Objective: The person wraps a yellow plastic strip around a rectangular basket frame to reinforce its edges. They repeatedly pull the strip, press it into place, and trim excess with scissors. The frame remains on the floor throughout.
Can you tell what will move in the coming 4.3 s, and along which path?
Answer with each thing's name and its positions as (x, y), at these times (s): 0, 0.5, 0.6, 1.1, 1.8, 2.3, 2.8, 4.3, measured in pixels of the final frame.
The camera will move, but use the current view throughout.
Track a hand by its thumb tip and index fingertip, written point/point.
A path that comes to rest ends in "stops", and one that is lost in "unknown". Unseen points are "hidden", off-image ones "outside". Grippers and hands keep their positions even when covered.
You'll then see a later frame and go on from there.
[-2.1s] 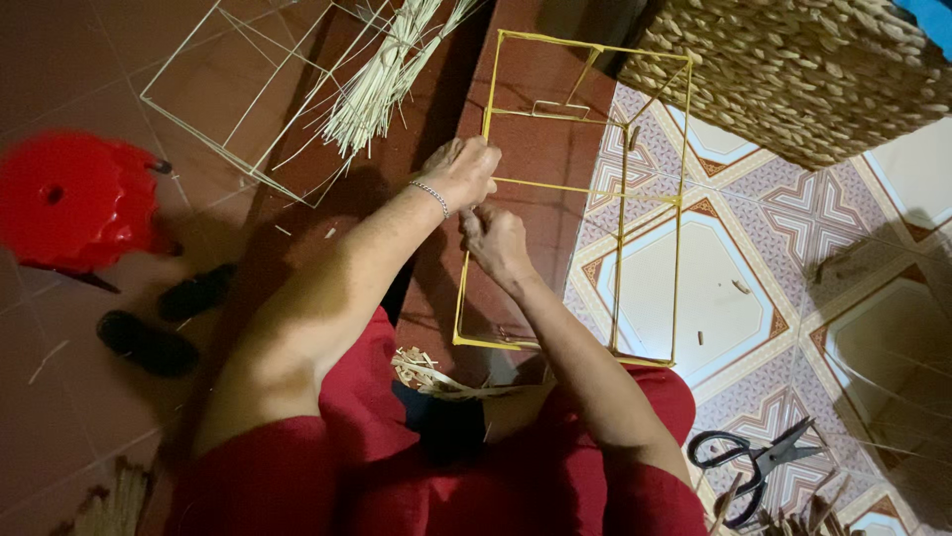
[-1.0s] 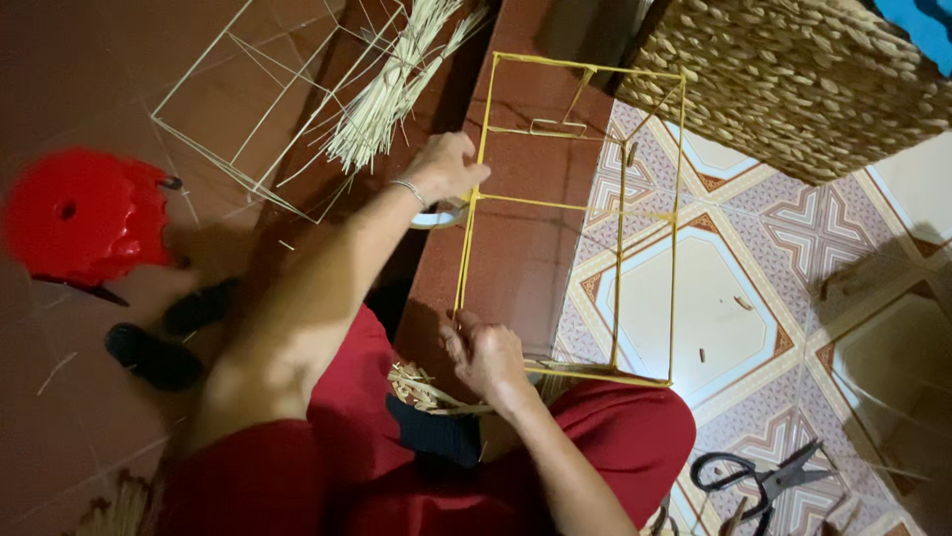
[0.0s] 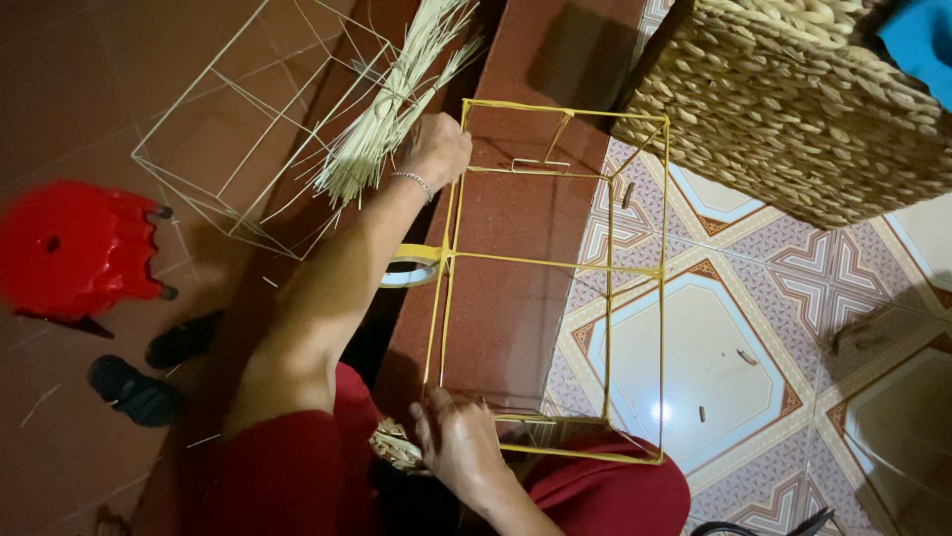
yellow rectangular wire basket frame: (552, 271) (553, 266) (552, 267) (551, 276) (528, 280) (518, 280) (542, 276) (552, 276)
roll of yellow tape: (406, 266) (406, 266) (406, 266) (406, 266) (393, 267) (392, 278) (388, 278) (498, 219)
left hand: (468, 136)/(462, 159) (484, 112)/(478, 131) (484, 108)/(482, 131) (464, 194)/(430, 221) (397, 250)/(396, 260) (428, 260)/(408, 270) (401, 248)/(392, 274) (552, 219)/(512, 216)
right hand: (417, 410)/(428, 403) (414, 408)/(428, 409) (416, 408)/(429, 407) (419, 405)/(425, 393) (412, 402)/(418, 389) (416, 306)/(444, 275) (452, 240)/(454, 245) (646, 279)/(638, 298)

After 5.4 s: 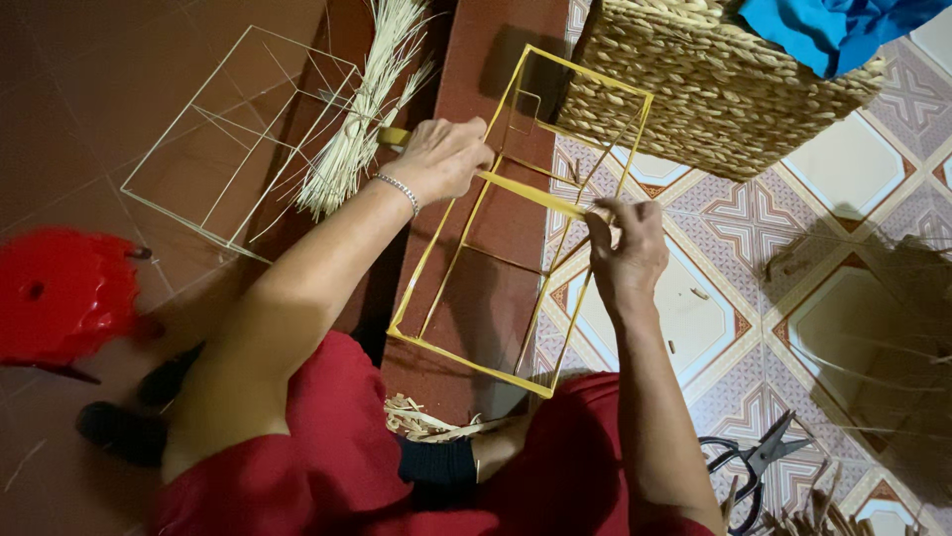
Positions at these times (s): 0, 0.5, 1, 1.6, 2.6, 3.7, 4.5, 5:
yellow rectangular wire basket frame: (524, 220) (525, 220) (544, 232) (540, 230) (551, 248) (544, 236) stops
roll of yellow tape: (405, 141) (406, 157) (444, 242) (450, 248) (445, 247) (446, 254) (443, 260) (445, 263)
slim metal scissors: hidden hidden hidden hidden (663, 525) outside (517, 319) (465, 285)
left hand: (470, 166)/(478, 169) (484, 179)/(481, 170) (495, 215)/(478, 217) (501, 214)/(486, 217) (489, 210)/(477, 212) (473, 221)/(468, 220) (474, 220)/(469, 217) (467, 224)/(469, 216)
right hand: (588, 214)/(600, 206) (587, 213)/(602, 215) (595, 201)/(608, 196) (539, 215)/(538, 214) (735, 382)/(728, 384) (706, 509)/(712, 499) (523, 332)/(541, 295) (475, 281)/(502, 239)

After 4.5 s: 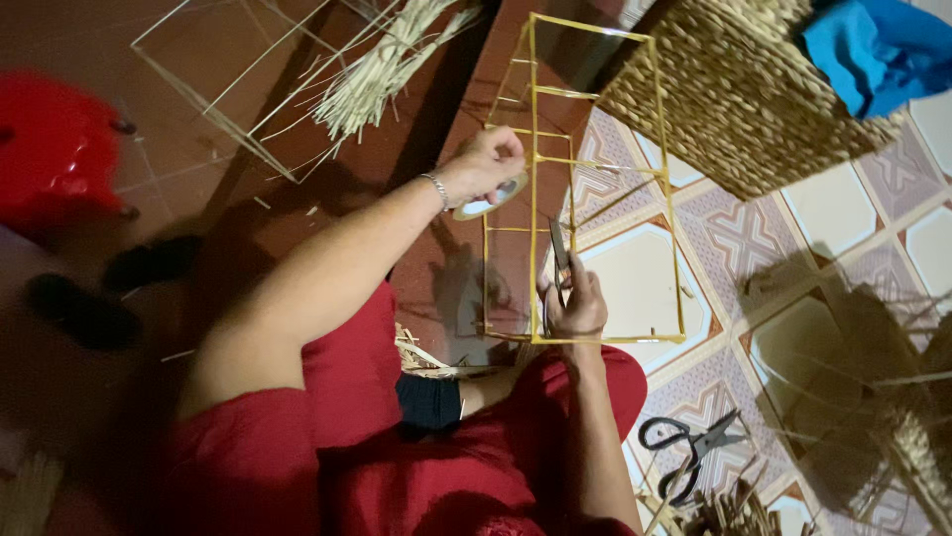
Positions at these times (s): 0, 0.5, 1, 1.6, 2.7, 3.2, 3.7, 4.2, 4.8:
yellow rectangular wire basket frame: (585, 194) (585, 194) (585, 194) (585, 194) (585, 194) (585, 194) (585, 194) (567, 178) (589, 157)
roll of yellow tape: (489, 195) (490, 199) (482, 204) (484, 205) (460, 346) (473, 370) (457, 362) (410, 300) (341, 148)
slim metal scissors: (561, 261) (534, 213) (525, 200) (559, 306) (619, 471) (614, 486) (622, 500) (636, 524) hidden
left hand: (531, 162)/(525, 158) (524, 165)/(525, 157) (518, 176)/(515, 172) (518, 165)/(520, 167) (490, 356)/(481, 349) (515, 378)/(509, 370) (492, 367)/(476, 357) (449, 287)/(450, 285) (283, 81)/(280, 81)
right hand: (543, 282)/(570, 251) (517, 222)/(553, 187) (512, 214)/(537, 189) (555, 334)/(573, 305) (602, 473)/(636, 463) (620, 455)/(635, 452) (550, 348)/(544, 294) (491, 300)/(499, 286) (857, 217)/(809, 234)

